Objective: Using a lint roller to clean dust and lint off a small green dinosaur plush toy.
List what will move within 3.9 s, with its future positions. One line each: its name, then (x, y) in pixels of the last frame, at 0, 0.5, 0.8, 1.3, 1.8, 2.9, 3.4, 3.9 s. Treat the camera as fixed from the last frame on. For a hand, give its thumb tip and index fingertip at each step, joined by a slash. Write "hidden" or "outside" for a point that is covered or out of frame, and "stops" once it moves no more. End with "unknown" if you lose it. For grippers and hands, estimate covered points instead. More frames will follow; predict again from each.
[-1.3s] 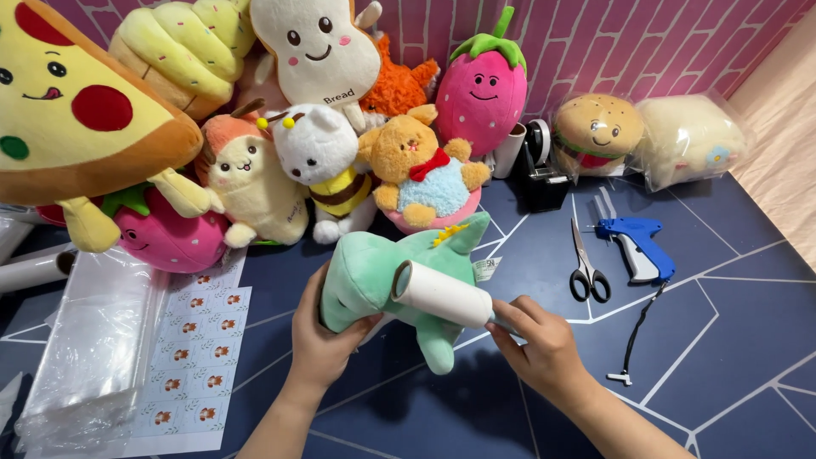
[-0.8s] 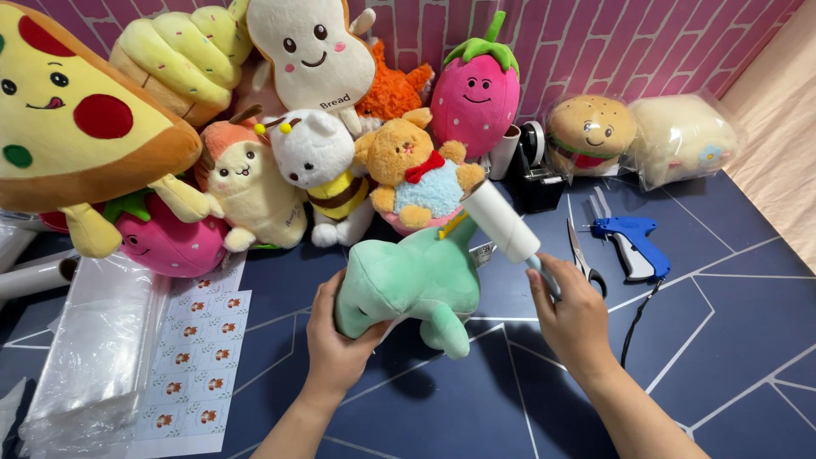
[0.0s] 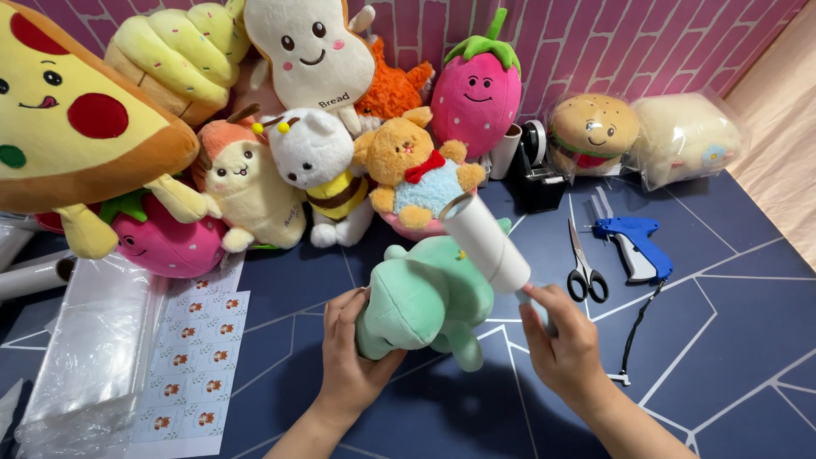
green dinosaur plush: (425, 297) (418, 315) (411, 318) (398, 294) (399, 290) (393, 334) (394, 348) (395, 348)
lint roller with light blue handle: (497, 259) (487, 250) (524, 235) (467, 318) (489, 266) (594, 224) (554, 187) (522, 160)
left hand: (408, 344)/(369, 294) (422, 363)/(406, 321) (393, 355)/(359, 288) (372, 322)/(339, 266) (370, 316)/(337, 266) (380, 343)/(344, 313) (288, 333)/(316, 293) (330, 292)/(332, 289)
right hand: (527, 310)/(525, 290) (518, 291)/(512, 269) (552, 282)/(549, 262) (499, 354)/(492, 329) (516, 311)/(512, 299) (642, 288)/(646, 265) (588, 170)/(600, 151) (530, 129)/(537, 82)

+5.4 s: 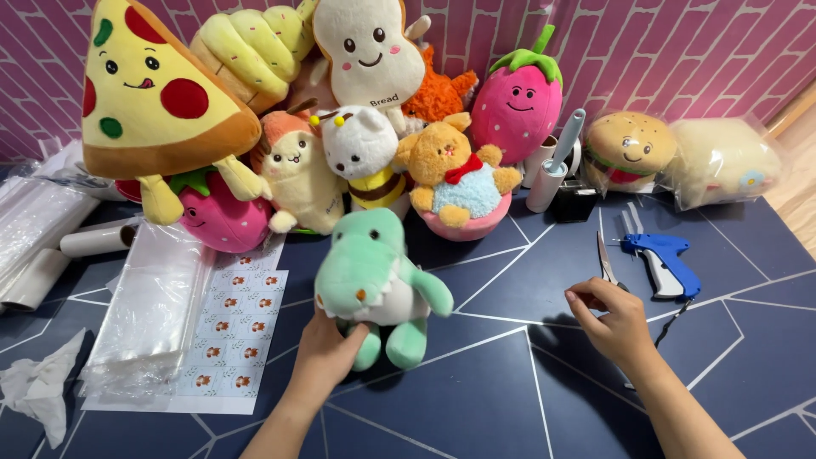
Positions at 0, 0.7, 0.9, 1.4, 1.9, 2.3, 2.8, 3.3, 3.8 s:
green dinosaur plush: (379, 283) (404, 244) stops
blue patterned paper sheet: (229, 339) (229, 339) (229, 339) (229, 339) (238, 335) (233, 324) (231, 314) (221, 291) (243, 306)
left hand: (365, 326)/(337, 290) (399, 279)/(360, 240) (390, 283)/(347, 248) (274, 351)/(247, 320) (268, 350)/(265, 304) (263, 343)/(268, 342) (210, 332)/(223, 303) (176, 318)/(196, 288) (193, 358)/(221, 324)
right hand: (570, 296)/(569, 301) (596, 282)/(591, 285) (595, 282)/(592, 285) (601, 281)/(599, 288) stops

